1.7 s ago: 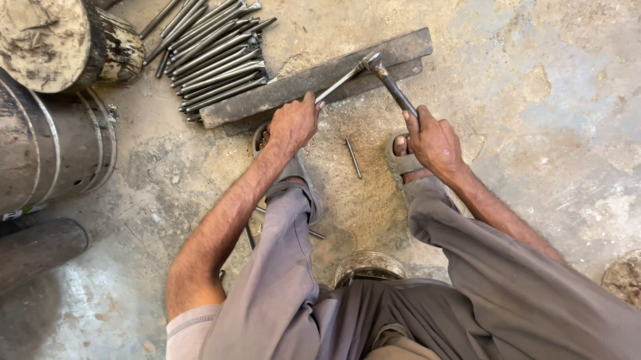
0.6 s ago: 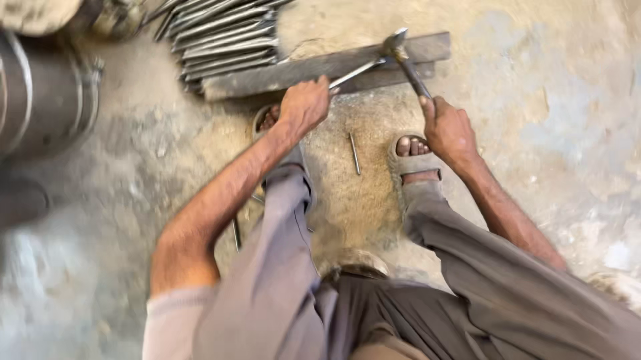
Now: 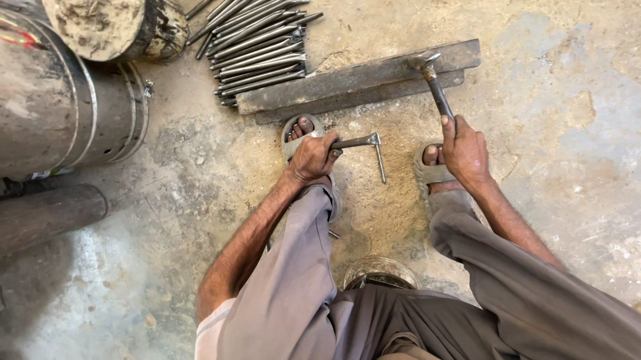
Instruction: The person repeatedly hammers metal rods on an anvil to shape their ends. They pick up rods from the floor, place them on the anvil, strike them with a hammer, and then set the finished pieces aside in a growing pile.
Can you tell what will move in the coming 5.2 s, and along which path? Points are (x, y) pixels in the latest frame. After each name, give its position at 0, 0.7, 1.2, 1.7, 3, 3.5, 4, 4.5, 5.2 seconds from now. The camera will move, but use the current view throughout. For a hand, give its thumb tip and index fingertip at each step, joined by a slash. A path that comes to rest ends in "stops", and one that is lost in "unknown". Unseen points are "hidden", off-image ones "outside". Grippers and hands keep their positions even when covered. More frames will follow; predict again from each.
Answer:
hammer with dark handle: (439, 97) (446, 95) hidden hidden (434, 101) (431, 102) (455, 93) (474, 86) (444, 87)
steel rod: (350, 143) (265, 66) hidden hidden hidden hidden hidden hidden hidden
steel rod: hidden hidden (212, 288) (218, 282) (355, 87) (363, 103) (370, 87) stops
left hand: (341, 149)/(333, 144) (255, 71)/(235, 57) (222, 211)/(214, 209) (234, 273)/(220, 264) (344, 89)/(348, 91) (331, 115)/(337, 114) (345, 106)/(340, 99) stops
right hand: (445, 119)/(450, 128) (450, 116)/(455, 131) (466, 113)/(470, 129) unknown

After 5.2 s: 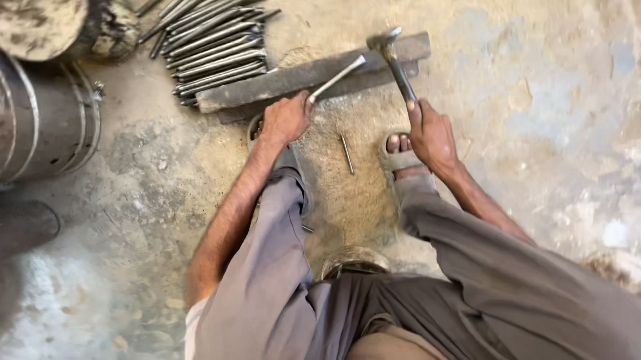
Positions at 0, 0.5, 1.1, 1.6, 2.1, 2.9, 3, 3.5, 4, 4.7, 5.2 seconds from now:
hammer with dark handle: (401, 78) (402, 88) (500, 39) (462, 41) (412, 69) (392, 95) (394, 88) (400, 89) (395, 86) (389, 88) (389, 86)
steel rod: (332, 82) (336, 78) (339, 80) (338, 80) (333, 84) (335, 78) (333, 78) (334, 77) (332, 78) (322, 121) (324, 80)
left hand: (312, 103)/(306, 97) (314, 97)/(306, 87) (316, 101)/(309, 98) (317, 99)/(308, 97) (318, 101)/(309, 97) (316, 95)/(306, 95) (314, 93)/(304, 94) (314, 89)/(303, 91) (316, 91)/(303, 96) (312, 132)/(305, 126) (307, 106)/(298, 107)
right hand: (410, 107)/(414, 114) (411, 113)/(414, 125) (475, 91)/(457, 93) (456, 84)/(441, 94) (422, 98)/(421, 115) (403, 114)/(407, 126) (404, 108)/(408, 121) (412, 103)/(414, 114) (401, 105)/(407, 121) stops

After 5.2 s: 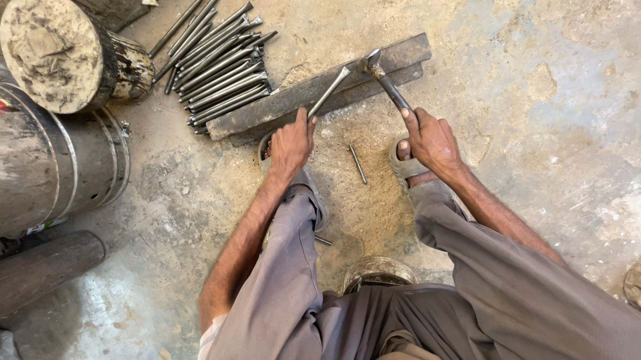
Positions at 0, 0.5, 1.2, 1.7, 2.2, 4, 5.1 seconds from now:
hammer with dark handle: (393, 92) (386, 93) (399, 69) (386, 87) (391, 88) hidden (394, 73)
steel rod: (325, 96) (327, 93) (331, 94) (314, 141) (280, 112) hidden hidden
steel rod: hidden hidden hidden hidden hidden (229, 325) (218, 315)
left hand: (314, 121)/(306, 123) (312, 110)/(301, 111) (313, 111)/(303, 114) (311, 142)/(306, 141) (274, 123)/(264, 124) (244, 296)/(230, 292) (233, 296)/(218, 287)
right hand: (404, 112)/(413, 128) (403, 110)/(414, 122) (412, 100)/(416, 115) (399, 109)/(407, 119) (402, 107)/(411, 120) (427, 79)/(438, 92) (402, 88)/(416, 101)

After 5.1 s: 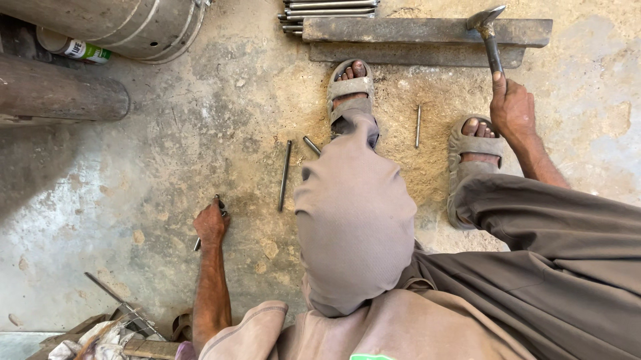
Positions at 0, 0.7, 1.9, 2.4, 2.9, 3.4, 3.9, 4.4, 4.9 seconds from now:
hammer with dark handle: (494, 57) (499, 54) (482, 71) (486, 74) (555, 38) (568, 56) (524, 50) (485, 81) (512, 70)
steel rod: (209, 222) (337, 26) (405, 60) (418, 64) (421, 54) (422, 56) stops
left hand: (230, 212)/(220, 197) (298, 48)/(290, 47) (365, 78)/(359, 74) (391, 75)/(386, 78) (393, 64)/(386, 62) (392, 70)/(385, 69) (394, 69)/(390, 57) (397, 71)/(387, 68) (399, 70)/(387, 67)
right hand: (496, 72)/(497, 95) (507, 70)/(494, 102) (490, 90)/(487, 112) (493, 97)/(488, 120) (560, 77)/(532, 102) (564, 79)/(537, 91) (524, 84)/(508, 107) (488, 101)/(481, 123) (509, 92)/(488, 105)

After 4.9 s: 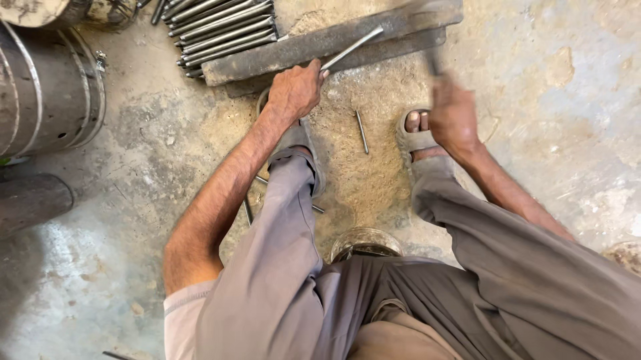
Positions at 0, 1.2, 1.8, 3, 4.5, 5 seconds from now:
hammer with dark handle: (432, 55) (407, 51) (417, 47) (436, 25) (421, 47) (421, 44)
steel rod: (347, 52) (343, 68) (338, 59) (343, 49) (227, 37) hidden
left hand: (323, 74)/(311, 73) (318, 93)/(308, 93) (315, 86)/(309, 87) (319, 73)/(304, 78) (209, 52)/(188, 39) (198, 242)/(186, 240)
right hand: (434, 82)/(421, 93) (418, 74)/(425, 87) (426, 73)/(429, 94) (444, 67)/(439, 84) (431, 71)/(438, 90) unknown

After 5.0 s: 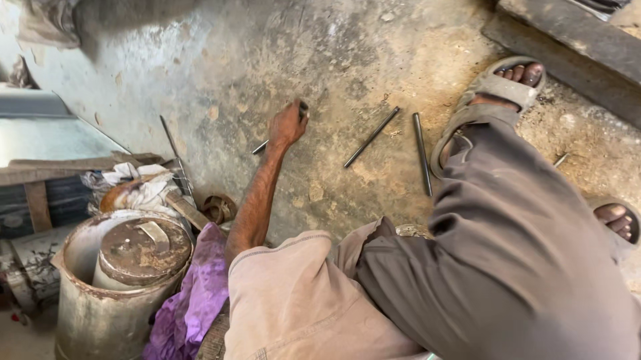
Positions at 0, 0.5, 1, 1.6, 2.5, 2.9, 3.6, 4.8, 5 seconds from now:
steel rod: (274, 139) (279, 135) outside outside outside outside outside outside outside
left hand: (311, 114)/(306, 103) (298, 122)/(294, 113) (513, 31)/(505, 13) (563, 88)/(579, 66) (591, 81)/(583, 73) (602, 83)/(594, 74) (590, 90)/(596, 66) (580, 99)/(559, 89) (591, 96)/(570, 84)

